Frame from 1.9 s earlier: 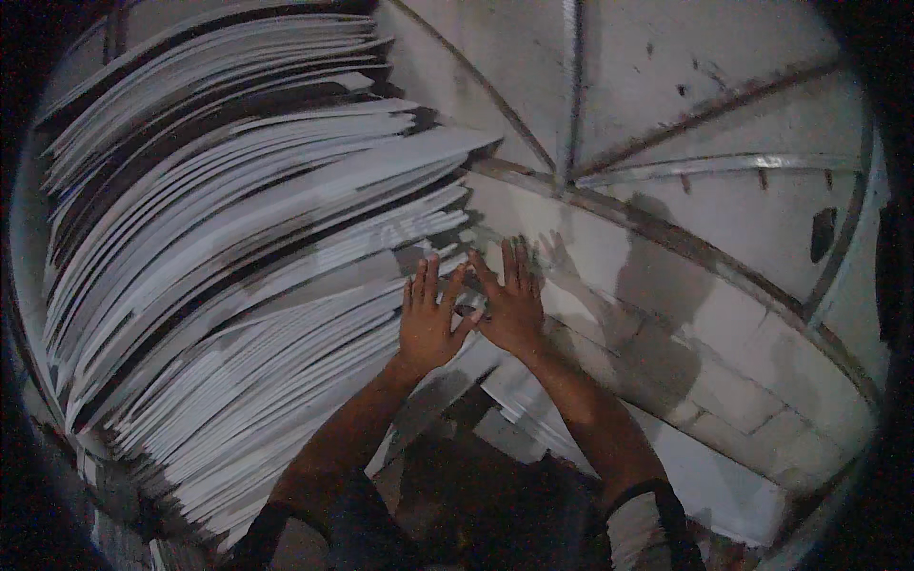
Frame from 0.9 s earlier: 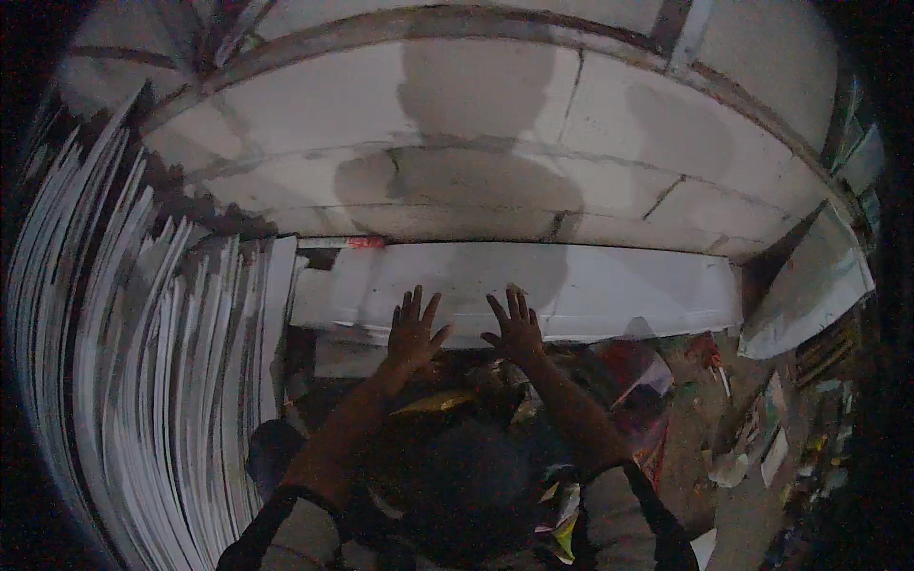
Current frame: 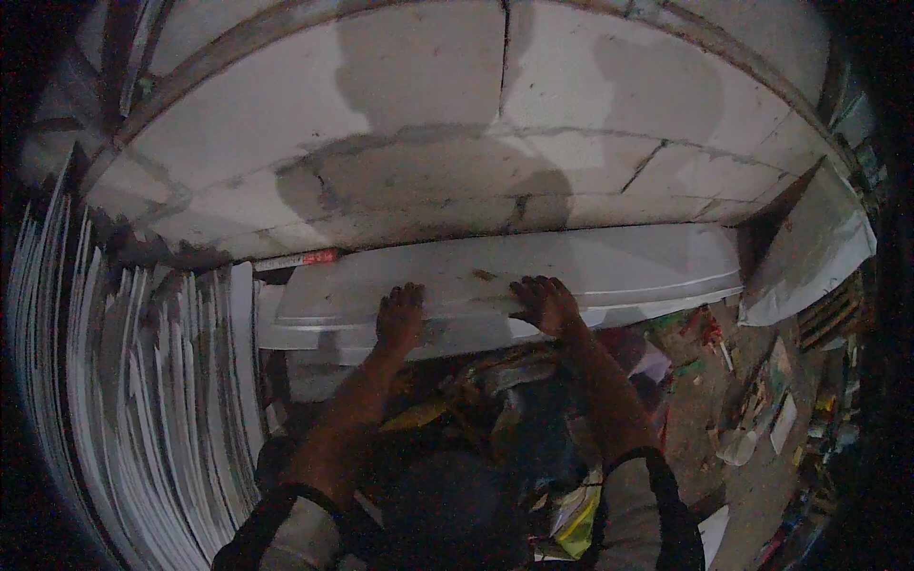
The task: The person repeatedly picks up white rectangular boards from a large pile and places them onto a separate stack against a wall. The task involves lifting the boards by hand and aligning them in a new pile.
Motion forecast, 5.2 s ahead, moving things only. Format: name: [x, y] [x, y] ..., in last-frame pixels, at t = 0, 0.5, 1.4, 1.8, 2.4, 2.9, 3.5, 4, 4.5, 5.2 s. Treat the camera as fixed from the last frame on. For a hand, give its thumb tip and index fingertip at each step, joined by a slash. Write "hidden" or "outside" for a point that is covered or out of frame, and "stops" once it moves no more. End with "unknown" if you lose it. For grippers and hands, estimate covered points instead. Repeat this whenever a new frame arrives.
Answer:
bunch of long white boards: [500, 280] [504, 264] [482, 295] [480, 312] [474, 300] [462, 284] [338, 261] hidden hidden hidden
left hand: [429, 322]/[420, 287] [410, 285]/[407, 270] [375, 326]/[377, 305] [370, 338]/[374, 313] [362, 325]/[347, 311] [371, 295]/[375, 273] [325, 322]/[331, 275] unknown
right hand: [515, 316]/[516, 285] [556, 278]/[549, 259] [567, 305]/[569, 288] [576, 312]/[572, 290] [609, 303]/[609, 284] [561, 292]/[555, 274] [530, 315]/[512, 266] [366, 288]/[205, 102] unknown

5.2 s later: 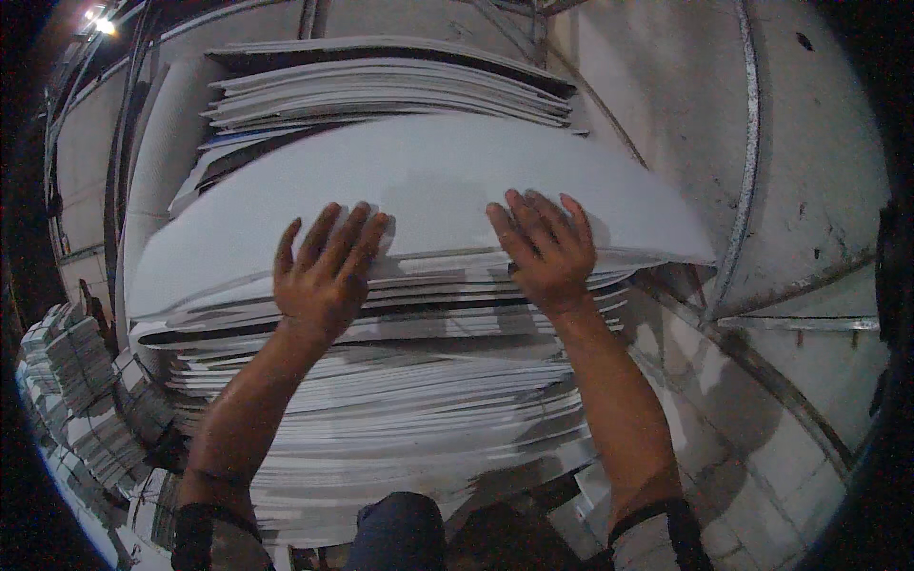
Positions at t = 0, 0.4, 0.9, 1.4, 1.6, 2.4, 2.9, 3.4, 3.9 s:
bunch of long white boards: [428, 193] [413, 261] [379, 266] [376, 272] [384, 274] [397, 267] [546, 259] stops
left hand: [352, 259]/[381, 216] [391, 303]/[403, 276] [409, 303]/[412, 272] [324, 300]/[293, 273] [330, 305]/[297, 278] [360, 303]/[327, 261] [492, 344]/[480, 291] [627, 436]/[637, 392] [660, 521]/[677, 492]
right hand: [520, 233]/[495, 207] [494, 288]/[474, 267] [509, 287]/[491, 262] [509, 281]/[499, 253] [493, 283]/[493, 252] [484, 293]/[495, 255] [524, 338]/[539, 295] [626, 427]/[649, 389] [658, 515]/[688, 489]

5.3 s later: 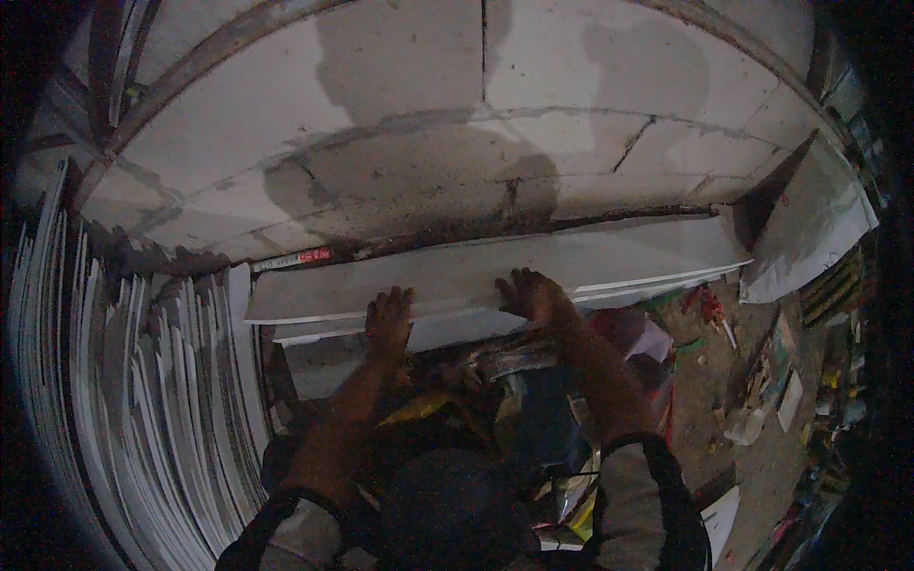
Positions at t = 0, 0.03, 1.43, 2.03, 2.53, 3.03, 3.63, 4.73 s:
bunch of long white boards: [493, 281] [494, 281] [490, 300] [496, 306] [459, 262] [427, 260] hidden hidden
left hand: [411, 318]/[406, 290] [413, 317]/[407, 289] [371, 320]/[378, 303] [364, 331]/[368, 314] [303, 279]/[310, 254] [298, 294]/[302, 253] unknown
right hand: [502, 310]/[500, 280] [504, 307]/[503, 279] [581, 308]/[572, 284] [587, 325]/[585, 296] [606, 300]/[597, 265] [599, 307]/[590, 266] [517, 416]/[525, 373] unknown

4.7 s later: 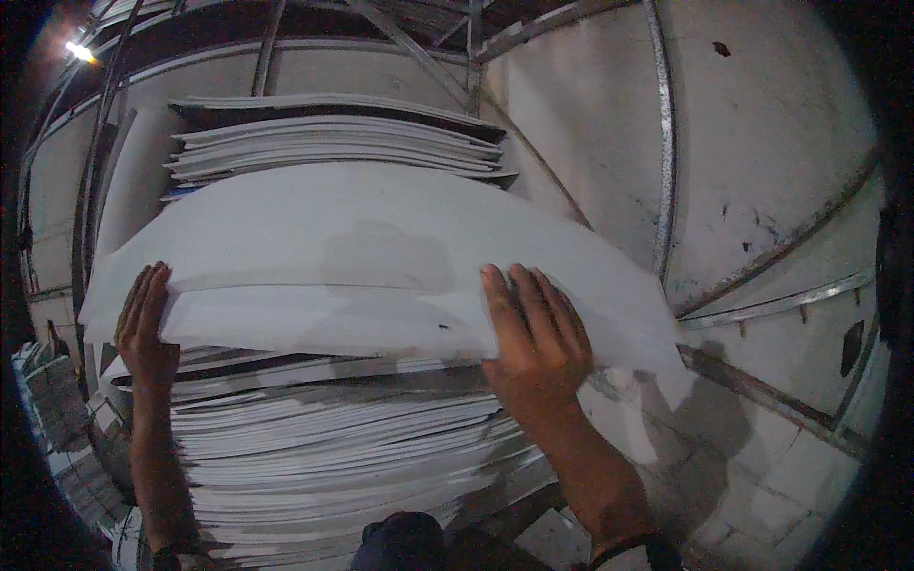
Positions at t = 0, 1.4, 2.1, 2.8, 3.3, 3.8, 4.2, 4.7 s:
bunch of long white boards: [371, 257] [361, 300] [358, 300] [502, 289] stops
left hand: [159, 315]/[164, 273] [287, 343]/[263, 315] [290, 327]/[268, 313] [452, 385]/[446, 353] [585, 457]/[591, 420] [637, 544]/[655, 522] outside outside
right hand: [507, 339]/[493, 273] [424, 324]/[427, 293] [423, 315]/[438, 291] [488, 383]/[488, 352] [590, 461]/[603, 425] [650, 545]/[670, 520] outside outside

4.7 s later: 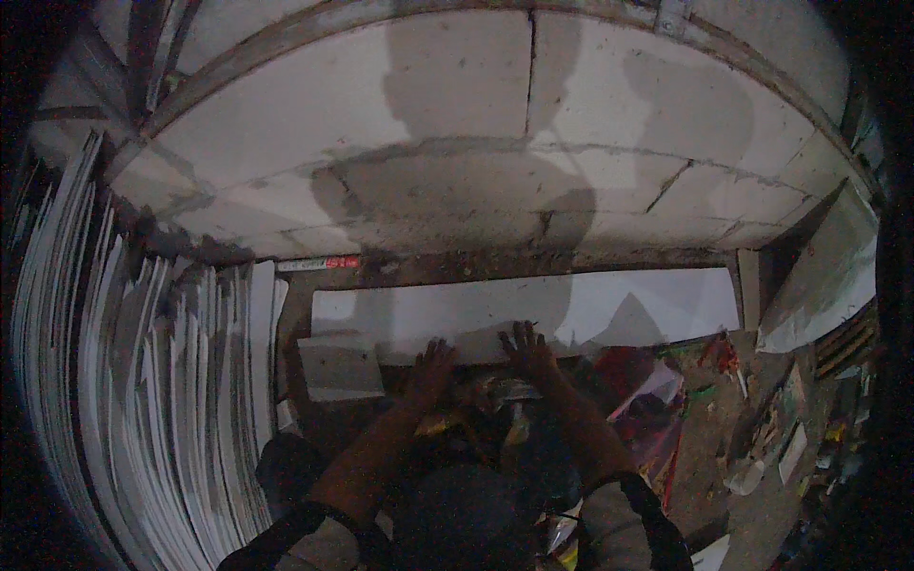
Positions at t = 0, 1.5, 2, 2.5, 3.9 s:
long white board: [526, 310] [507, 302] [501, 302] [479, 322] [470, 336]
small white board piece: [340, 368] [340, 368] [372, 379] [391, 373] [434, 345]
left hand: [447, 370]/[454, 349] [416, 329]/[400, 303] [377, 381]/[360, 364] [394, 384]/[397, 365] [428, 347]/[432, 333]
right hand: [508, 360]/[503, 330] [535, 304]/[532, 285] [536, 304]/[528, 289] [494, 322]/[486, 299] [498, 351]/[498, 321]

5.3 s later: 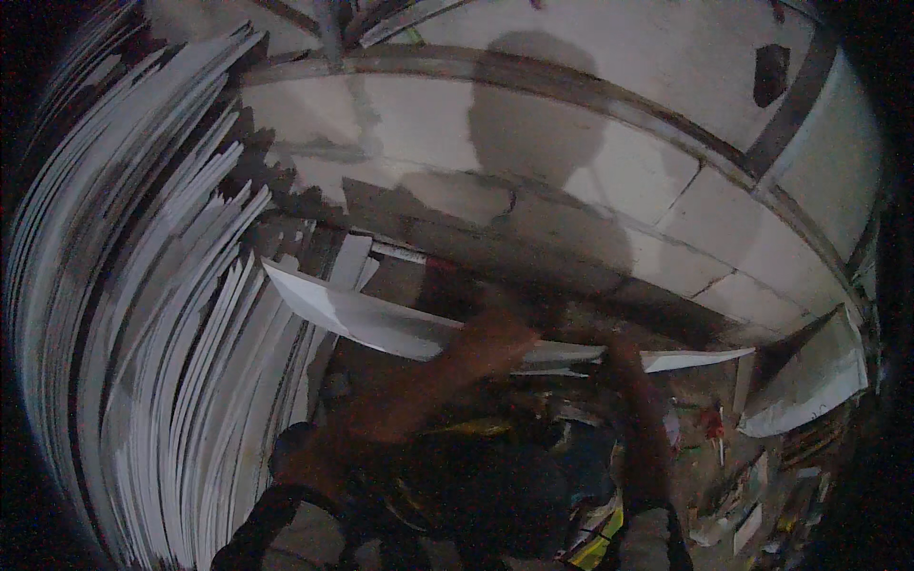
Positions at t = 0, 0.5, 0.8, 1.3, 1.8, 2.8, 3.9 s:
long white board: [543, 351] [520, 348] [389, 385] hidden hidden [57, 409] [55, 322]
small white board piece: [550, 361] [534, 349] [368, 398] hidden hidden hidden hidden
left hand: [510, 348]/[511, 338] [485, 349]/[482, 342] [339, 374]/[345, 347] unknown
right hand: [571, 364]/[577, 334] [572, 384]/[576, 346] [518, 417]/[507, 366] outside/[408, 475] unknown

